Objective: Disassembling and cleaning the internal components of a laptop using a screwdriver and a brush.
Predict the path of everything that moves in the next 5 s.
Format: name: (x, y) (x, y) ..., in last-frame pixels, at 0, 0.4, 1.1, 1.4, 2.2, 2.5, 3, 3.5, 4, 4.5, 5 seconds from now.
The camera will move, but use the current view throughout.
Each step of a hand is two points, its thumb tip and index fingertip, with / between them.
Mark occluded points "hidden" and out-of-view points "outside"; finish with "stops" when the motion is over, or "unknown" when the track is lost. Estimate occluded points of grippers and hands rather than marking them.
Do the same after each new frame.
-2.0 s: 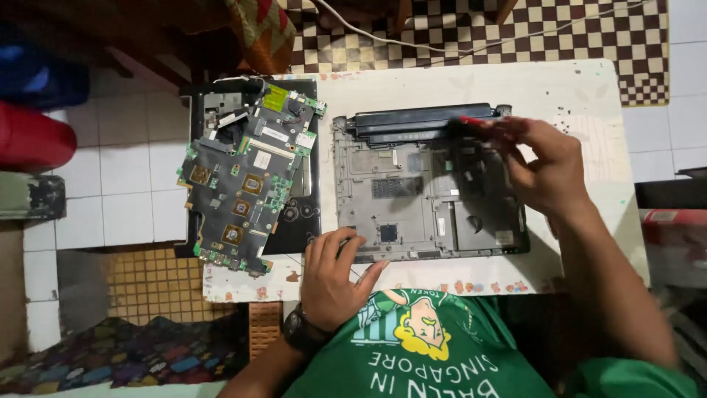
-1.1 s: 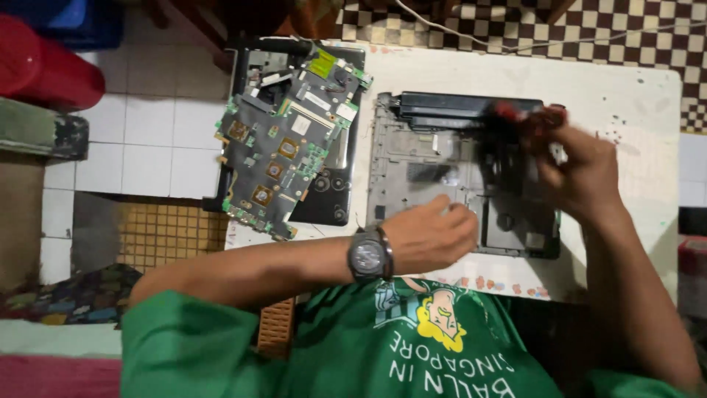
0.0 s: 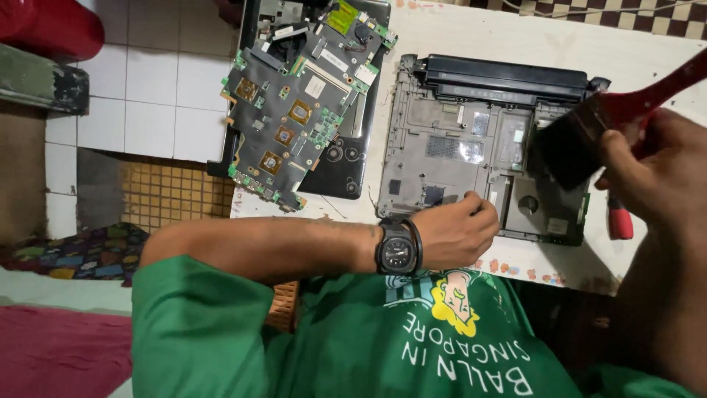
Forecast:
red-handled paintbrush: (613, 116) (605, 130) (639, 91) (573, 136) (487, 128) (451, 162) (443, 168) (437, 154) (433, 145) (408, 142) (401, 180)
left hand: (474, 248)/(483, 229) (477, 245)/(480, 226) (480, 251)/(477, 229) (482, 250)/(475, 228) (478, 257)/(468, 244) (481, 255)/(467, 246) (477, 253)/(461, 249) (476, 254)/(461, 250) (475, 250)/(463, 254) (473, 249)/(460, 255) (479, 254)/(466, 246)
right hand: (609, 131)/(614, 139) (604, 145)/(604, 130) (640, 114)/(635, 81) (620, 172)/(573, 132) (508, 135)/(495, 124) (480, 170)/(465, 162) (475, 176)/(447, 165) (471, 158)/(447, 140) (456, 168)/(439, 121) (441, 140)/(418, 126) (441, 186)/(423, 181)

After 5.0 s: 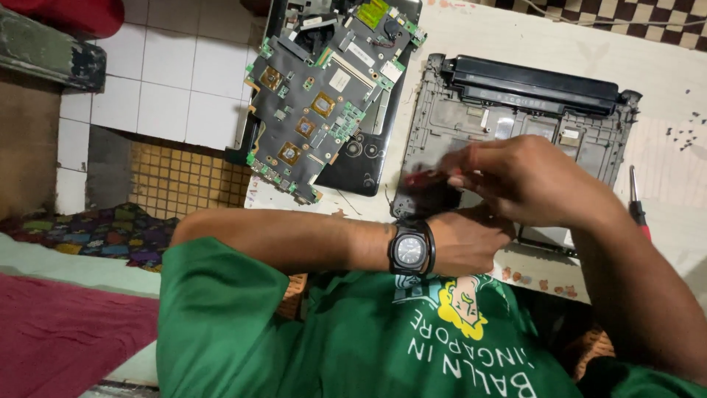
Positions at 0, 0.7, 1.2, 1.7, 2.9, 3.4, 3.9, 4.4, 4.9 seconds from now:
red-handled paintbrush: (425, 180) (494, 105) (526, 155) (578, 166) (625, 127) (630, 143) outside (684, 101) (599, 202)
left hand: (494, 260)/(481, 252) (492, 263)/(482, 252) (489, 262)/(478, 251) (491, 269)/(481, 247) (486, 249)/(473, 248) (482, 250)/(470, 240) (486, 246)/(474, 236) (483, 247)/(472, 234) (485, 248)/(483, 230)
right hand: (465, 189)/(448, 183) (526, 110)/(519, 95) (572, 182)/(553, 163) (596, 175)/(587, 167) (642, 165)/(620, 153) (625, 172)/(625, 180) (688, 118)/(694, 159) (662, 121)/(653, 142) (591, 232)/(587, 223)

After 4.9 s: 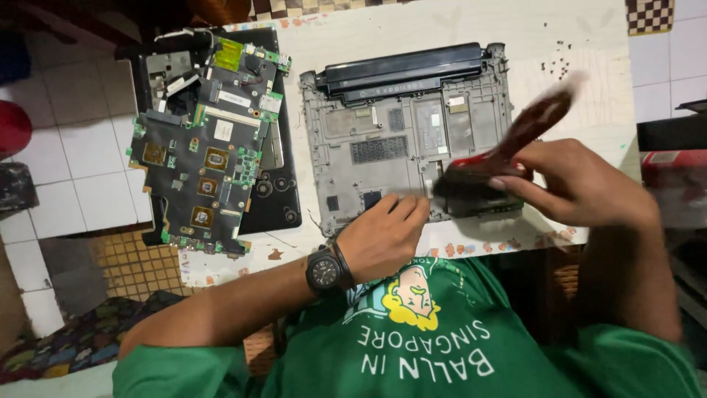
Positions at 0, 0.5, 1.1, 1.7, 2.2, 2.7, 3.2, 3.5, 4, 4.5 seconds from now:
red-handled paintbrush: (499, 157) (521, 183) (386, 230) (313, 157) (307, 147) (611, 99) (618, 156) (600, 161) (587, 156) (596, 143)
left hand: (421, 234)/(416, 217) (392, 253)/(409, 223) (373, 256)/(374, 227) (364, 256)/(373, 230) (370, 256)/(375, 228) stops
right hand: (501, 187)/(498, 179) (537, 193)/(523, 156) (443, 228)/(417, 219) (386, 158)/(389, 166) (369, 157)/(379, 164) (627, 106)/(611, 101) (619, 163)/(619, 171) (607, 164)/(601, 166) (589, 171)/(594, 154) (584, 169)/(598, 141)

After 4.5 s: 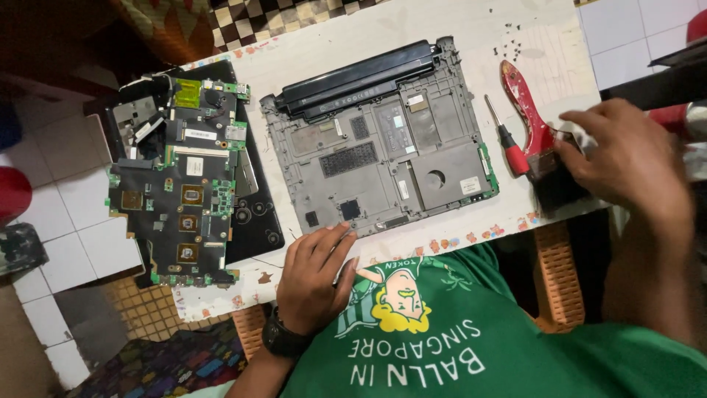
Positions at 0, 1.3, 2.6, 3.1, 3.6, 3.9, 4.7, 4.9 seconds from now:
red and black screwdriver: (505, 136) (589, 122) (538, 141) (539, 140) (536, 140) (536, 141) (534, 149) (534, 146)
right hand: (553, 143)/(563, 113) (598, 118)/(616, 108) (547, 129)/(548, 131) (544, 131)/(547, 128) (540, 134)/(543, 127) (536, 136)/(540, 131) (527, 144)/(534, 144) (515, 139)/(538, 137)

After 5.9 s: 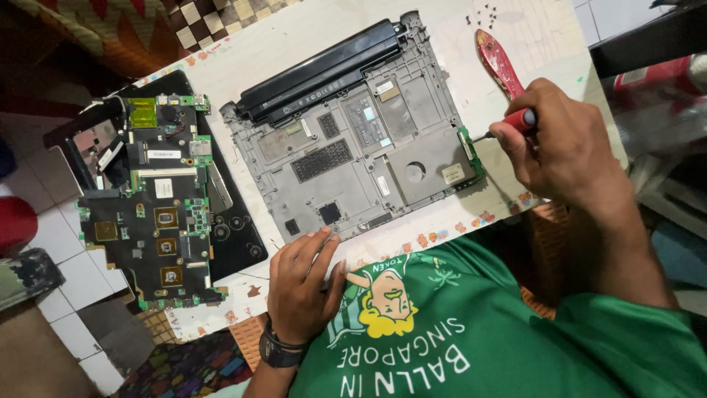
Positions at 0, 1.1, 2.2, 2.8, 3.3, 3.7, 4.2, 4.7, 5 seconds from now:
left hand: (345, 265)/(338, 241) (346, 265)/(338, 240) (344, 264)/(337, 240) (345, 266)/(337, 239) (344, 265)/(337, 240) (345, 264)/(337, 238) (345, 265)/(337, 239) (339, 293)/(329, 258) (396, 224)/(397, 176)
right hand: (496, 129)/(517, 110) (520, 132)/(511, 118) (504, 123)/(517, 93) (489, 131)/(510, 103) (521, 128)/(513, 102) (520, 121)/(525, 84) (502, 120)/(511, 92) (494, 125)/(497, 111) (522, 130)/(522, 89)

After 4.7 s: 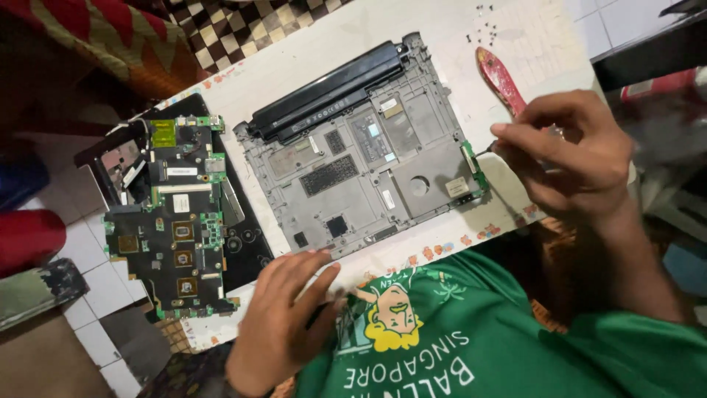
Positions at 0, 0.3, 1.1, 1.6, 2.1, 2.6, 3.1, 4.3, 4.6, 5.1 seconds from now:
red and black screwdriver: (503, 144) (512, 137) (499, 136) (506, 133) (512, 135) (563, 82) (561, 48) (577, 44) (602, 47) (629, 109)
left hand: (348, 303)/(338, 268) (403, 237)/(404, 189) (477, 158)/(486, 139) (478, 149)/(486, 140) (485, 150)/(487, 140) (506, 115)/(507, 61) (487, 48)/(484, 35) (488, 75)/(476, 79) (499, 113)/(489, 100) (473, 127)/(470, 115)
right hand: (499, 139)/(500, 126) (528, 144)/(524, 106) (507, 141)/(508, 112) (512, 133)/(511, 101) (523, 133)/(508, 110) (584, 78)/(587, 59) (592, 50)/(596, 39) (608, 44)/(616, 33) (641, 48)/(653, 35) (669, 104)/(687, 78)

